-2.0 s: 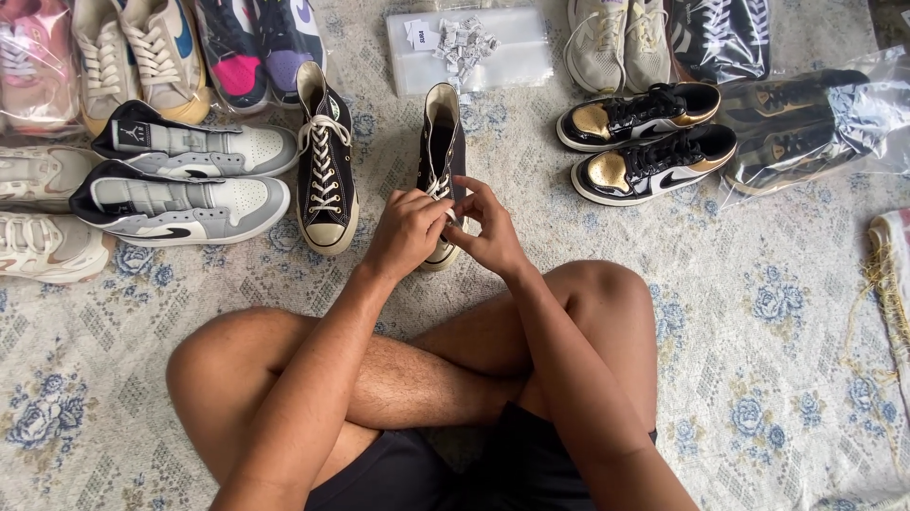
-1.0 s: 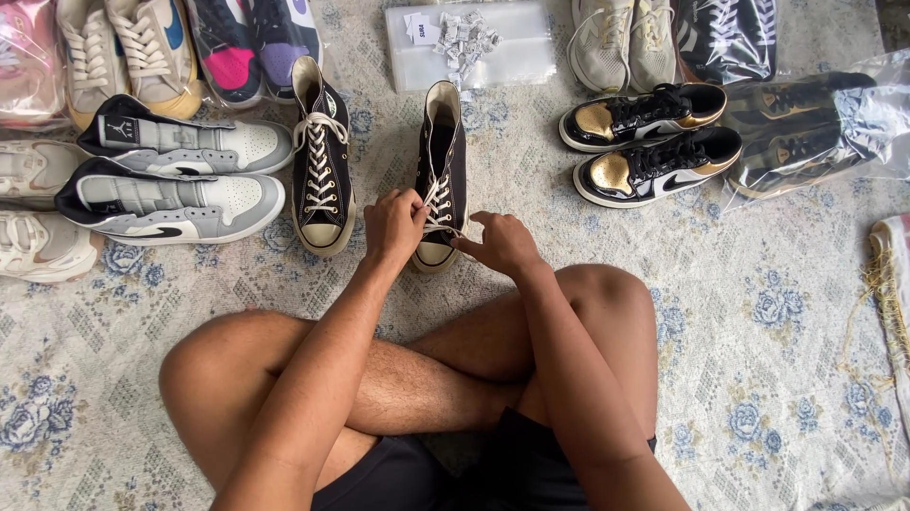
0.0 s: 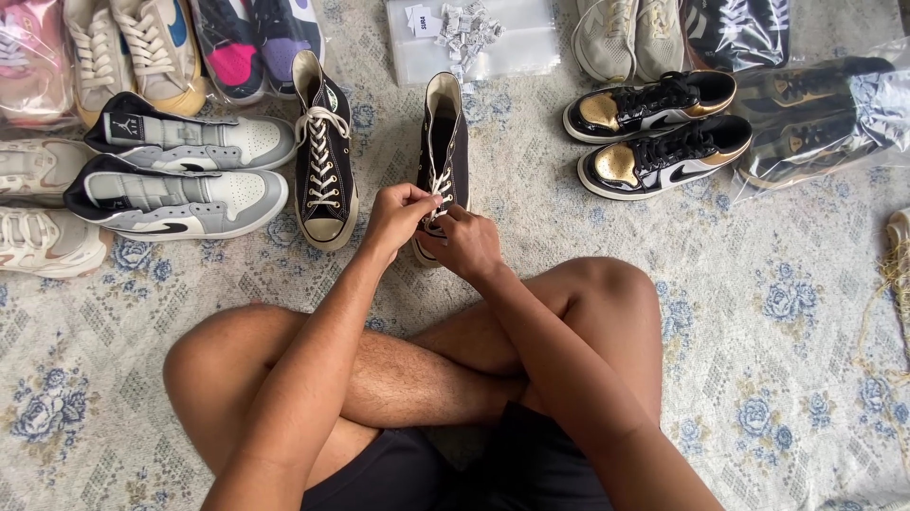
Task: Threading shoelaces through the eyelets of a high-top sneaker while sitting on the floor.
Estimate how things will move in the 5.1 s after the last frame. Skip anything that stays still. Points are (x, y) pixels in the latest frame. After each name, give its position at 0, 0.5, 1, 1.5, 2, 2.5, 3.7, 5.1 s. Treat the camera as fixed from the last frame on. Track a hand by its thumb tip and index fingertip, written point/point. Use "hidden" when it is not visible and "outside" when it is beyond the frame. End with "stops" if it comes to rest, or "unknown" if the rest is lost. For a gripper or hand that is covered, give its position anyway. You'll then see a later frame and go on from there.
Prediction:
left hand: (436, 198)/(432, 201) (440, 202)/(434, 205) (426, 199)/(424, 191) (466, 231)/(445, 194) (458, 228)/(454, 179) (453, 227)/(462, 180) (466, 228)/(468, 187) (458, 272)/(456, 249)
right hand: (419, 235)/(439, 230) (431, 228)/(442, 241) (436, 236)/(448, 250) (466, 197)/(459, 219) (439, 215)/(438, 241) (442, 208)/(450, 236) (431, 229)/(451, 254) (489, 167)/(475, 190)

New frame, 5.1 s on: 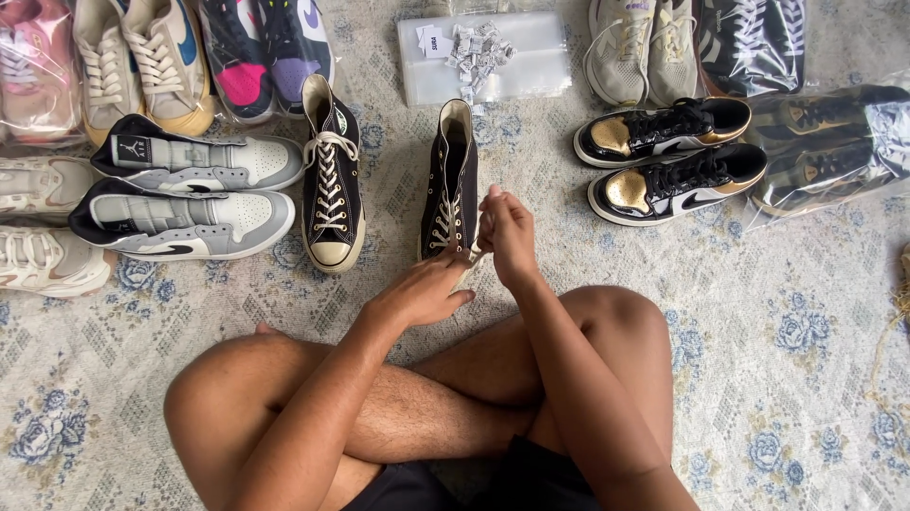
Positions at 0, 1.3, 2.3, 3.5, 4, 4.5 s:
left hand: (465, 294)/(462, 269) (429, 188)/(428, 192) (474, 234)/(432, 194) (476, 237)/(428, 193) (476, 244)/(430, 192) (474, 241)/(436, 190)
right hand: (499, 190)/(484, 212) (461, 163)/(462, 174) (458, 146)/(455, 149) (455, 160)/(458, 167) (449, 151)/(457, 158) (476, 171)/(490, 168)

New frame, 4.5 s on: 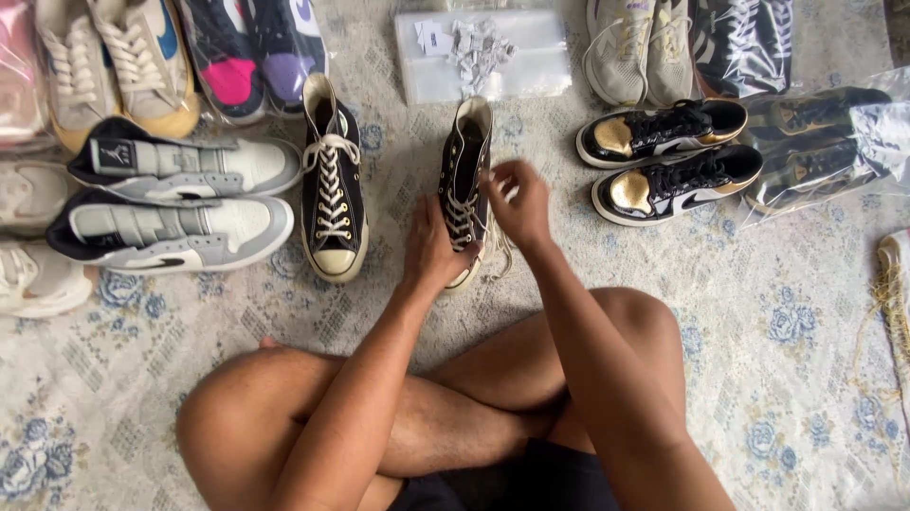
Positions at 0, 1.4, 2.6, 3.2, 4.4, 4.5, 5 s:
black high-top sneaker: (465, 190) (468, 209) (464, 192) (460, 185) (458, 196) stops
white shoelace: (469, 221) (467, 243) (477, 228) (470, 217) (463, 243) stops
left hand: (477, 245)/(437, 192) (437, 254)/(433, 248) (460, 262)/(464, 214) (453, 246)/(467, 203) (443, 254)/(439, 257) (448, 252)/(446, 255) (444, 235)/(439, 227)
right hand: (482, 174)/(495, 170) (463, 254)/(469, 256) (458, 248)/(460, 250) (446, 245)/(448, 250) (428, 320)/(437, 319) (432, 324)/(440, 324) (413, 342)/(421, 340)

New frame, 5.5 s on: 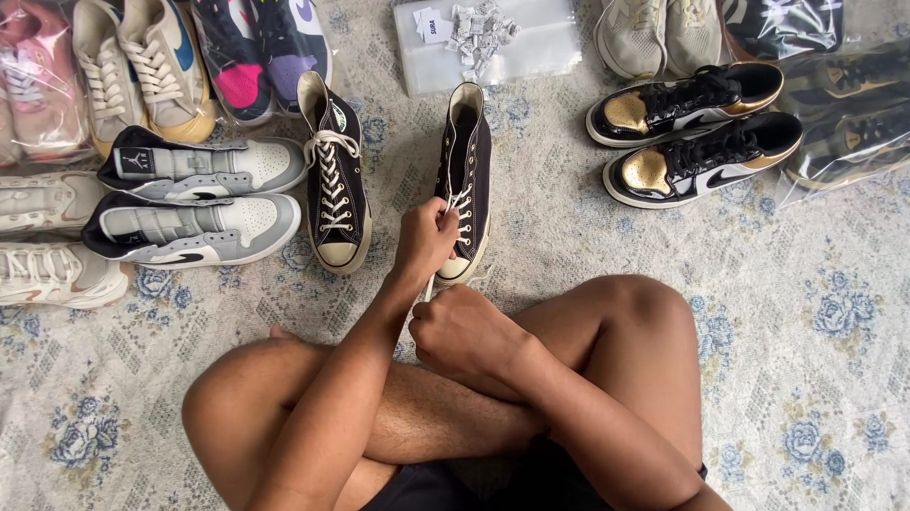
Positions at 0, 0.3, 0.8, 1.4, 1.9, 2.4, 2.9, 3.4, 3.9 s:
black high-top sneaker: (462, 182) (462, 182) (463, 180) (466, 172) (457, 164) (451, 163) (458, 178) stops
white shoelace: (455, 220) (452, 225) (453, 220) (459, 193) (443, 206) (445, 220) (458, 208) (463, 206) (379, 256)
left hand: (453, 216)/(457, 220) (449, 209)/(449, 218) (475, 211)/(446, 225) (462, 220)/(456, 224) (459, 227)/(449, 229) (461, 230)/(446, 230) (457, 212)/(451, 208) (455, 226)/(448, 233) (485, 216)/(434, 178)
right hand: (424, 338)/(435, 336) (423, 332)/(443, 331) (428, 324)/(455, 328) (442, 247)/(455, 260) (338, 219)/(355, 222) (444, 196)/(443, 190) (474, 215)/(475, 210) (483, 194)/(481, 185) (474, 129)/(466, 136)

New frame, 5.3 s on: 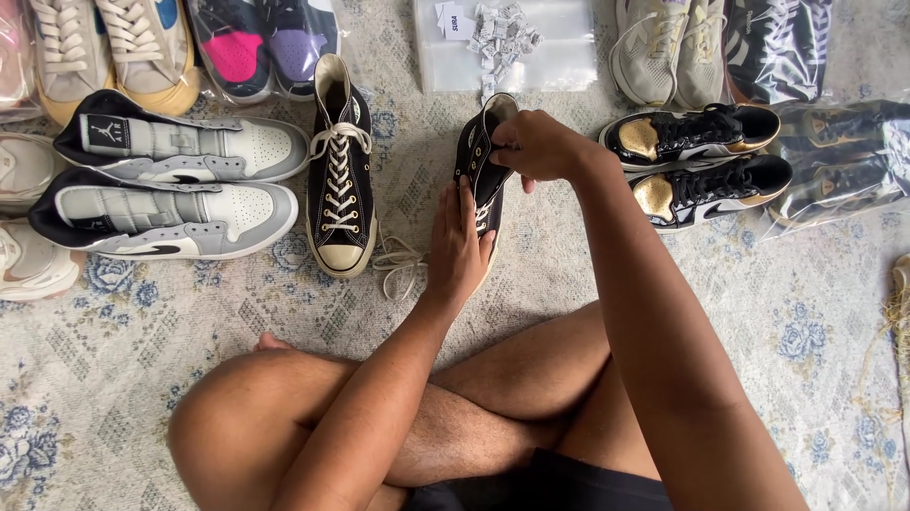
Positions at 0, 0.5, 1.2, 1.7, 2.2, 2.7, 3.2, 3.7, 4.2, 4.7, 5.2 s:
black high-top sneaker: (481, 192) (481, 188) (476, 192) (476, 198) (511, 190) (496, 204) (463, 240) (519, 254) (513, 206) (471, 179) (489, 140)
left hand: (491, 232)/(465, 182) (492, 232)/(466, 179) (494, 202)/(466, 180) (477, 194)/(468, 188) (472, 187)/(474, 212) (450, 155)/(387, 130) (393, 145)/(424, 140) (419, 159)/(455, 165) (396, 148)/(433, 183) (368, 134)/(394, 184) (443, 136)/(400, 130)
right hand: (497, 158)/(497, 161) (499, 162)/(492, 159) (498, 159)/(481, 153) (498, 192)/(495, 153) (535, 182)/(579, 150) (511, 193)/(544, 142) (505, 218)/(500, 173) (525, 197)/(466, 225) (574, 162)/(482, 181) (617, 182)/(586, 173) (576, 169)/(589, 163)

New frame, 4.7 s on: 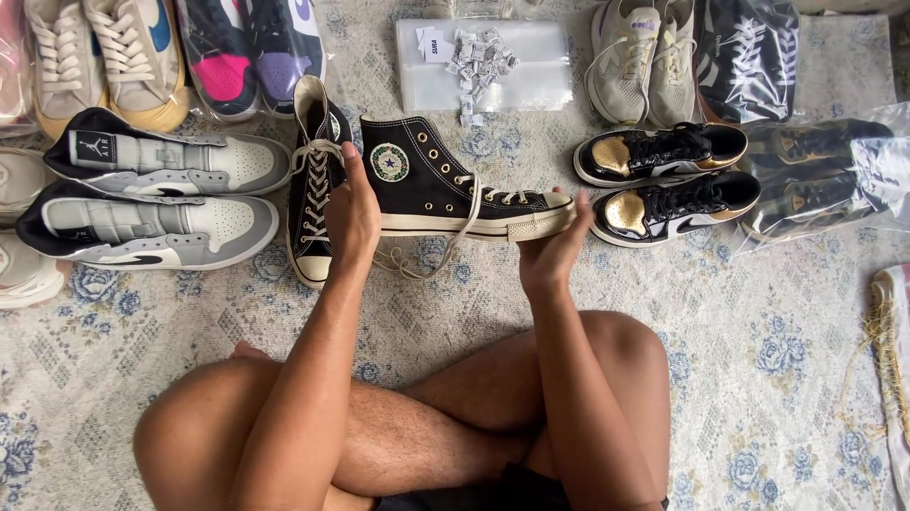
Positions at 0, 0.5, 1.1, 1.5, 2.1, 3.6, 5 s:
black high-top sneaker: (444, 194) (453, 157) (450, 154) (411, 182) (398, 199) (453, 179) (454, 193)
white shoelace: (473, 206) (473, 206) (473, 206) (473, 206) (473, 206) (454, 217) (459, 227)
left hand: (347, 152)/(375, 200) (410, 153)/(373, 148) (413, 160)/(375, 134) (319, 129)/(332, 156) (261, 139)/(310, 136) (444, 283)/(436, 292) (430, 284)/(436, 301)
right hand: (588, 197)/(561, 190) (548, 185)/(562, 180) (543, 189)/(551, 186) (474, 232)/(505, 195) (468, 265)/(474, 202) (483, 213)/(481, 210) (463, 222)/(461, 224)

